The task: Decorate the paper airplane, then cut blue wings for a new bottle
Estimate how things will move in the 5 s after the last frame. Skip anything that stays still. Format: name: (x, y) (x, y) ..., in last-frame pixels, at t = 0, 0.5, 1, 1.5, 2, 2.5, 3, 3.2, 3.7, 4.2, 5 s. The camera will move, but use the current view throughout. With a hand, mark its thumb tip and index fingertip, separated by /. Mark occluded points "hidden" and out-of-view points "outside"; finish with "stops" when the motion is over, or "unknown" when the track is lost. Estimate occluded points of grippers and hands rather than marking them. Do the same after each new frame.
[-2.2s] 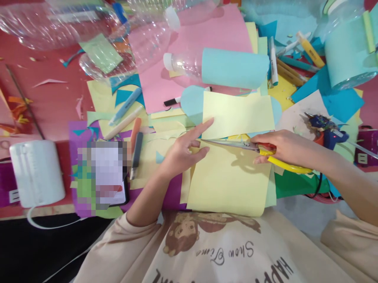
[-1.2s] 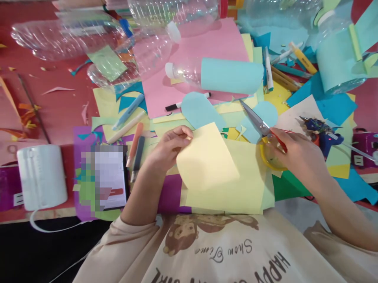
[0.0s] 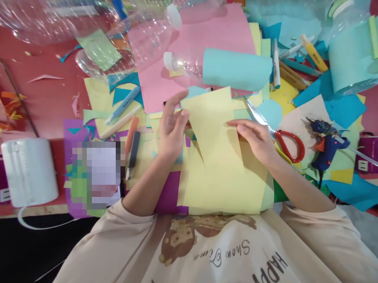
pale yellow paper strip: (217, 134) (225, 116) (222, 108) (221, 123) (218, 143) stops
left hand: (189, 111)/(188, 96) (206, 129)/(207, 115) (206, 124)/(198, 130) (210, 133)/(198, 96) (209, 130)/(209, 126) (206, 129)/(209, 124) (207, 131)/(210, 124) (207, 131)/(210, 124) (208, 131)/(212, 126) stops
right hand: (237, 126)/(227, 126) (242, 122)/(238, 111) (241, 127)/(234, 120) (236, 129)/(247, 106) (232, 132)/(231, 125) (234, 130)/(232, 121) (234, 129)/(233, 125) stops

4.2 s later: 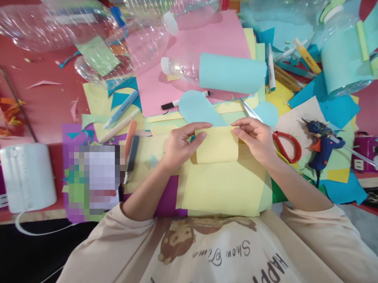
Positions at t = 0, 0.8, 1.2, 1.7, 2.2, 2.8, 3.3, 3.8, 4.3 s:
pale yellow paper strip: (217, 145) (217, 145) (217, 146) (215, 166) (220, 136) (219, 128) (220, 126) (221, 126) (224, 122)
left hand: (206, 134)/(210, 127) (206, 133)/(211, 128) (205, 134)/(211, 128) (210, 149)/(222, 143) (205, 136)/(199, 112) (197, 125)/(191, 119) (198, 127)/(199, 121) (198, 128)/(197, 111) (200, 130)/(201, 122)
right hand: (233, 130)/(232, 128) (232, 130)/(232, 127) (232, 130)/(233, 130) (221, 151)/(225, 155) (240, 127)/(244, 135) (239, 123)/(244, 131) (242, 122)/(246, 131) (241, 122)/(245, 130) (245, 119)/(248, 127)

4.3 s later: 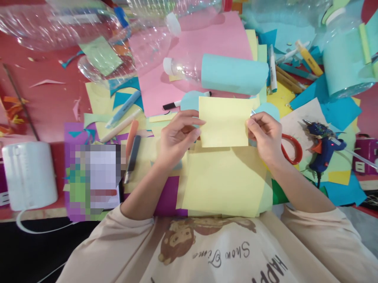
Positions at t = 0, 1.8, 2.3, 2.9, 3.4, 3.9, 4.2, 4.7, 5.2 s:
pale yellow paper strip: (225, 123) (227, 116) (227, 115) (215, 117) (222, 105) (225, 122) (225, 119) (215, 122) (216, 128)
left hand: (201, 130)/(203, 122) (201, 134)/(207, 115) (200, 134)/(207, 115) (198, 143)/(195, 121) (203, 125)/(189, 95) (201, 130)/(206, 140) (196, 123)/(203, 142) (203, 129)/(205, 126) (206, 140)/(213, 124)

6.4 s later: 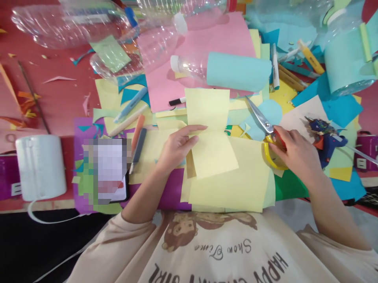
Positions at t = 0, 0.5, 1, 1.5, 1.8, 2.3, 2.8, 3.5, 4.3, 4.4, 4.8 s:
scissors with red and yellow handles: (270, 132) (291, 154) (285, 157) (269, 155) (268, 153) (268, 152) (268, 153) (268, 154) (263, 154) stops
pale yellow paper strip: (210, 131) (207, 137) (208, 138) (213, 141) (213, 142) (214, 140) (214, 141) (215, 141) (216, 143) stops
left hand: (198, 137)/(205, 129) (203, 143)/(204, 128) (203, 148)/(204, 130) (205, 152)/(211, 135) (206, 152)/(211, 135) (206, 152)/(211, 135) (205, 152)/(212, 136) (205, 152)/(212, 136) (207, 153)/(215, 137) stops
right hand: (272, 143)/(274, 128) (289, 165)/(284, 147) (281, 171)/(279, 153) (265, 171)/(263, 153) (264, 170)/(260, 150) (263, 168)/(260, 151) (263, 168)/(258, 150) (268, 169)/(262, 152) (261, 170)/(256, 153) stops

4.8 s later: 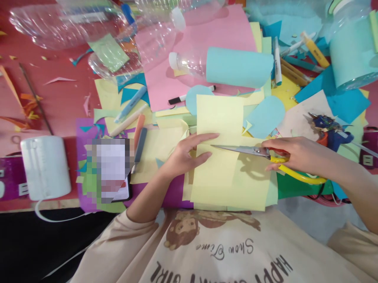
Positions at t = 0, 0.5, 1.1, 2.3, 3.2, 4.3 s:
scissors with red and yellow handles: (265, 153) (264, 152) (262, 152) (262, 150) (261, 149) (272, 126)
pale yellow paper strip: (219, 141) (218, 141) (220, 143) (224, 138) (224, 138) (198, 120)
left hand: (209, 152)/(218, 136) (209, 152)/(217, 135) (210, 153)/(219, 135) (208, 150)/(214, 131) (208, 150)/(215, 131) (186, 128)/(187, 117)
right hand: (263, 168)/(260, 153) (263, 166)/(258, 151) (257, 166)/(255, 153) (257, 167)/(256, 149) (255, 164)/(255, 150) (275, 139)/(275, 123)

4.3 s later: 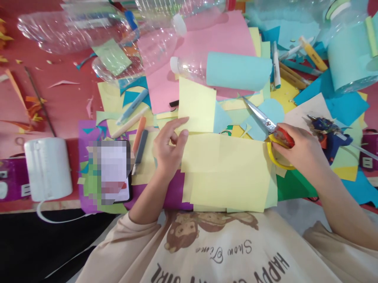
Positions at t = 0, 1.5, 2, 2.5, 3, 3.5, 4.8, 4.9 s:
pale yellow paper strip: (198, 122) (222, 139) (220, 145) (220, 146) (222, 146) (223, 148) (226, 146) (226, 146)
left hand: (186, 130)/(187, 119) (217, 132)/(211, 124) (214, 131)/(218, 126) (213, 133)/(221, 131) (222, 136)/(220, 132) (221, 136)/(220, 138) (220, 134)/(221, 131) (218, 134)/(220, 131)
right hand: (275, 141)/(275, 125) (232, 126)/(232, 123) (230, 131)/(226, 127) (230, 128)/(225, 130) (228, 137)/(223, 132) (229, 136)/(225, 137) (232, 133)/(227, 132) (232, 134)/(227, 133)

